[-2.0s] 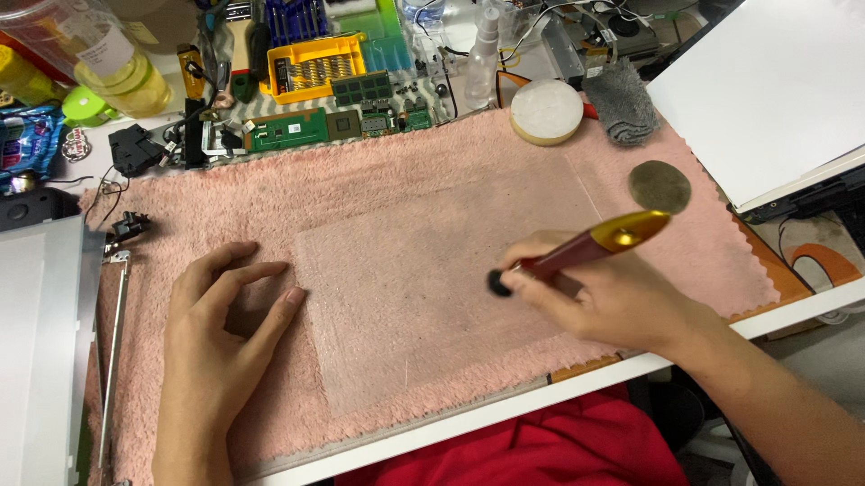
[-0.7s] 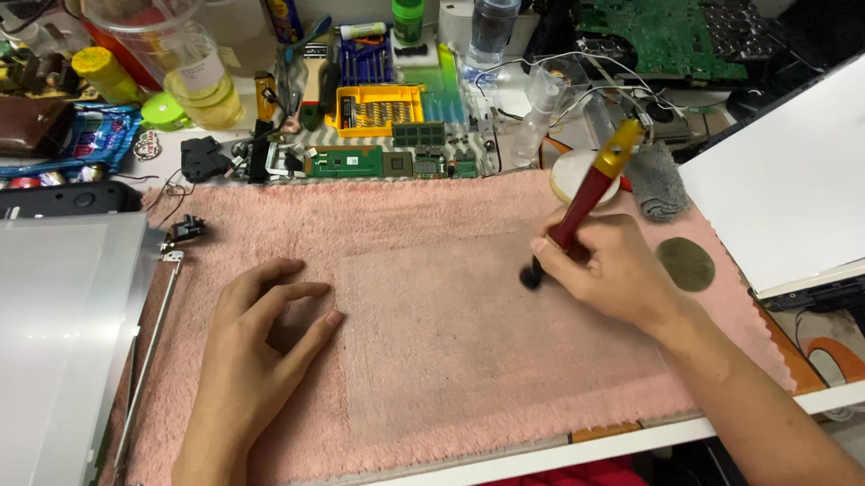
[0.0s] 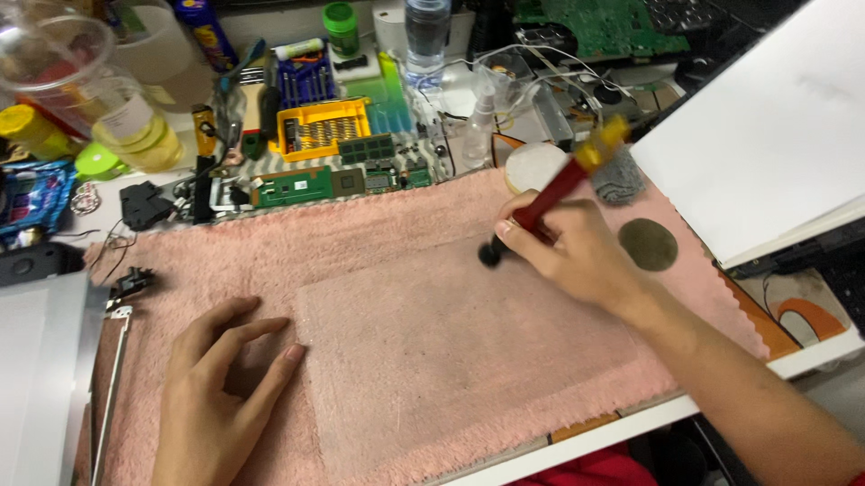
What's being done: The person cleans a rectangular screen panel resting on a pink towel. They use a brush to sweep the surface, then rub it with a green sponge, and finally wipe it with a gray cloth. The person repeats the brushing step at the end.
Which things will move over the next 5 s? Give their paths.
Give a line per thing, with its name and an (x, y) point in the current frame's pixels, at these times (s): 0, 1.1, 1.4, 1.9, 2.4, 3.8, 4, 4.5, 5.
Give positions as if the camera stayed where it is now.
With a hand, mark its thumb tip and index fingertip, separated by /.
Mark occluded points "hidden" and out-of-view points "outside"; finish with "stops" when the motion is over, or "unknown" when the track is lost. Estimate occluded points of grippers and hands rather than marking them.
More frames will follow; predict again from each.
red and gold handled paintbrush: (551, 196) (600, 256) (605, 268) (649, 267) (633, 307) (660, 250) (633, 252) (604, 221) (580, 188)
left hand: (294, 355)/(285, 327) (281, 352)/(268, 322) (281, 350)/(268, 322) (283, 353)/(271, 324) (278, 351)/(264, 324) (293, 361)/(280, 334) stops
right hand: (502, 227)/(504, 237) (541, 277)/(536, 280) (543, 288)/(537, 297) (577, 309)/(572, 315) (578, 341)/(563, 341) (591, 294)/(584, 296) (573, 295)/(564, 292) (545, 256)/(542, 256) (540, 222)/(541, 229)

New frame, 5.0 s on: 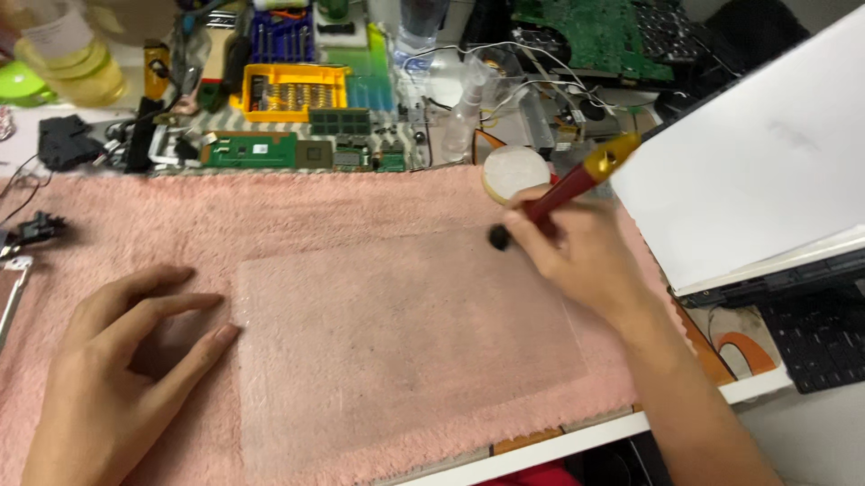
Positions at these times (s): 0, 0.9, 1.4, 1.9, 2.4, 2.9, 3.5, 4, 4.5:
red and gold handled paintbrush: (557, 194) (587, 196) (607, 227) (610, 274) (638, 320) (684, 285) (645, 267) (648, 271) (652, 275)
round olive green sponge: (607, 257) (607, 257) (607, 257) (607, 257) (607, 257) (607, 257) (607, 257) (601, 259) (311, 284)
clear rectangular screen panel: (403, 340) (403, 340) (403, 340) (403, 340) (403, 340) (413, 326) (407, 329) (419, 319) (409, 322)
left hand: (224, 338)/(217, 308) (225, 336)/(213, 304) (219, 330)/(203, 300) (209, 321)/(192, 292) (208, 318)/(194, 292) (194, 332)/(208, 303) (206, 321)/(215, 281) (219, 341)/(222, 291) (225, 331)/(234, 295)
right hand: (512, 223)/(512, 231) (535, 221)/(527, 226) (554, 264)/(552, 276) (563, 311)/(557, 317) (587, 345)/(582, 348) (666, 291)/(655, 279) (623, 276)/(625, 246) (596, 279)/(613, 219) (308, 321)/(333, 308)

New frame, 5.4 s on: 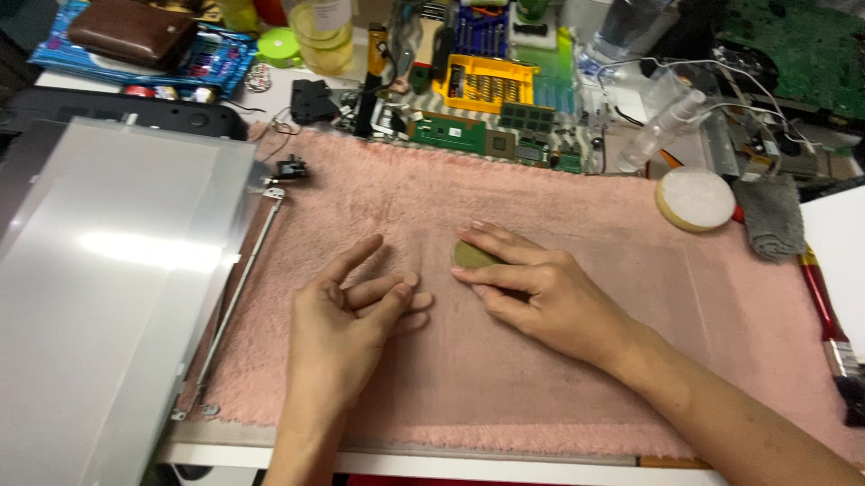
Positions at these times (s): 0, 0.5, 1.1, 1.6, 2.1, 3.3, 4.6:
round olive green sponge: (474, 258) (653, 266) (541, 289) (506, 297) (648, 311) (531, 352) (423, 231)
clear rectangular screen panel: (554, 337) (555, 341) (549, 332) (550, 331) (549, 324) (554, 325) (540, 303)
left hand: (410, 288)/(386, 241) (406, 290)/(383, 248) (392, 303)/(403, 267) (398, 322)/(397, 267) (390, 296)/(412, 275) (396, 314)/(408, 281) (401, 259)/(421, 232)
right hand: (481, 292)/(452, 273) (647, 299)/(629, 272) (528, 310)/(517, 256) (496, 332)/(469, 306) (631, 329)/(624, 285) (521, 385)/(506, 338) (421, 253)/(404, 214)

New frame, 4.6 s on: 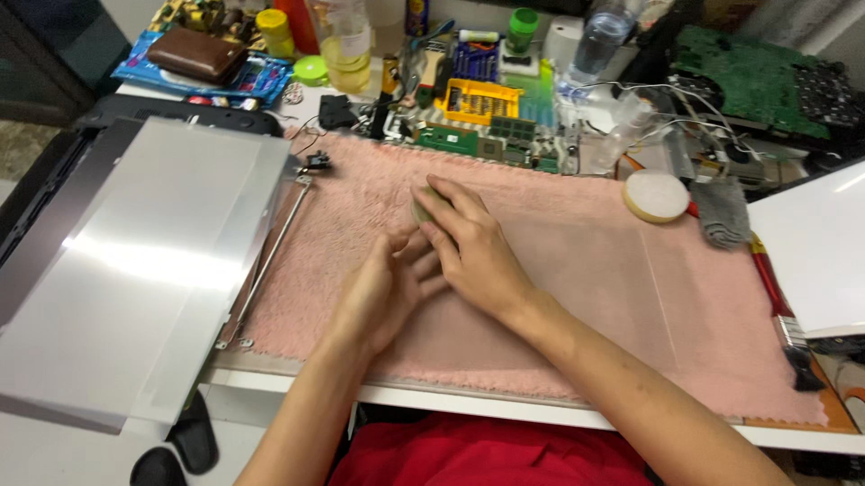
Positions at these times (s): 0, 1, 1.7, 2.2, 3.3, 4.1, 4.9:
round olive green sponge: (428, 207) (462, 216) (507, 212) (547, 298) (589, 230) (623, 234) (706, 274)
clear rectangular screen panel: (530, 283) (540, 290) (534, 279) (524, 295) (522, 303) (501, 302) (527, 300)
left hand: (409, 236)/(427, 218) (401, 229)/(426, 213) (400, 232)/(421, 214) (398, 232)/(421, 214) (393, 234)/(414, 219) (386, 236)/(403, 219) (396, 232)/(415, 218)
right hand: (426, 224)/(413, 192) (458, 238)/(447, 205) (494, 231)/(488, 199) (534, 328)/(525, 297) (574, 246)/(568, 214) (605, 242)/(599, 220) (679, 295)/(685, 259)

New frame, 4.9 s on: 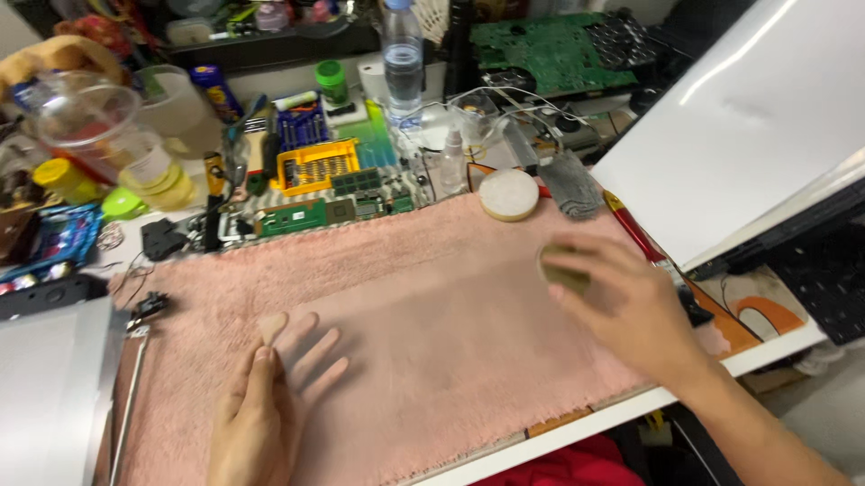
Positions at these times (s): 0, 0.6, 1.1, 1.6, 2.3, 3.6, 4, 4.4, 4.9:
round olive green sponge: (565, 269) (505, 317) (293, 333) (522, 248) (301, 370) (552, 304) (312, 457) (501, 355) (472, 342)
clear rectangular screen panel: (432, 351) (433, 353) (440, 349) (434, 361) (441, 353) (414, 352) (429, 337) (407, 350) (407, 344)
left hand: (265, 350)/(287, 321) (268, 347)/(294, 314) (281, 349)/(302, 320) (278, 357)/(300, 315) (270, 349)/(304, 314) (276, 346)/(310, 311) (261, 346)/(302, 304) (257, 344)/(299, 308) (241, 345)/(310, 310)
right hand: (552, 297)/(543, 261) (499, 341)/(483, 313) (301, 365)/(265, 348) (512, 278)/(491, 258) (308, 402)/(280, 387) (541, 329)/(527, 308) outside/(293, 473) (502, 404)/(471, 371) (485, 357)/(462, 307)

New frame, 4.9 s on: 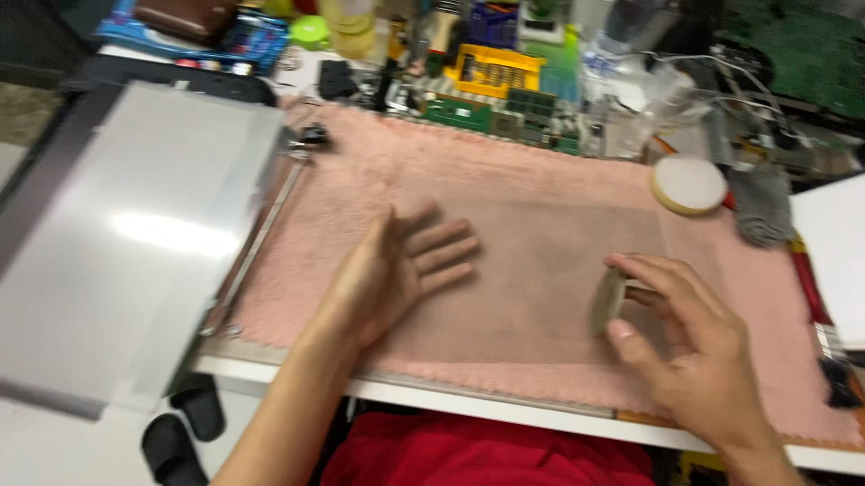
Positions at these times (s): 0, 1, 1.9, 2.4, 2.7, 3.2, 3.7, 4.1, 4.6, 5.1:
round olive green sponge: (608, 302) (430, 319) (573, 331) (697, 345) (693, 314) (427, 269) (557, 296) (690, 318) (473, 243) (471, 266)
clear rectangular screen panel: (524, 277) (547, 281) (539, 278) (533, 283) (535, 288) (541, 293) (544, 286) (536, 292) stops
left hand: (387, 203)/(441, 205) (412, 215)/(440, 197) (413, 215)/(442, 199) (408, 217)/(442, 203) (417, 213)/(446, 203) (412, 223)/(441, 209) (413, 220)/(446, 213) (413, 217)/(450, 210) (398, 216)/(437, 212) (405, 227)/(439, 216)
right hand: (615, 322)/(614, 265) (415, 350)/(401, 324) (556, 360)/(546, 342) (683, 385)/(666, 356) (671, 346)/(658, 308) (408, 300)/(398, 271) (538, 318)/(528, 293) (677, 349)/(662, 317) (461, 275)/(442, 245) (466, 299)/(444, 279)

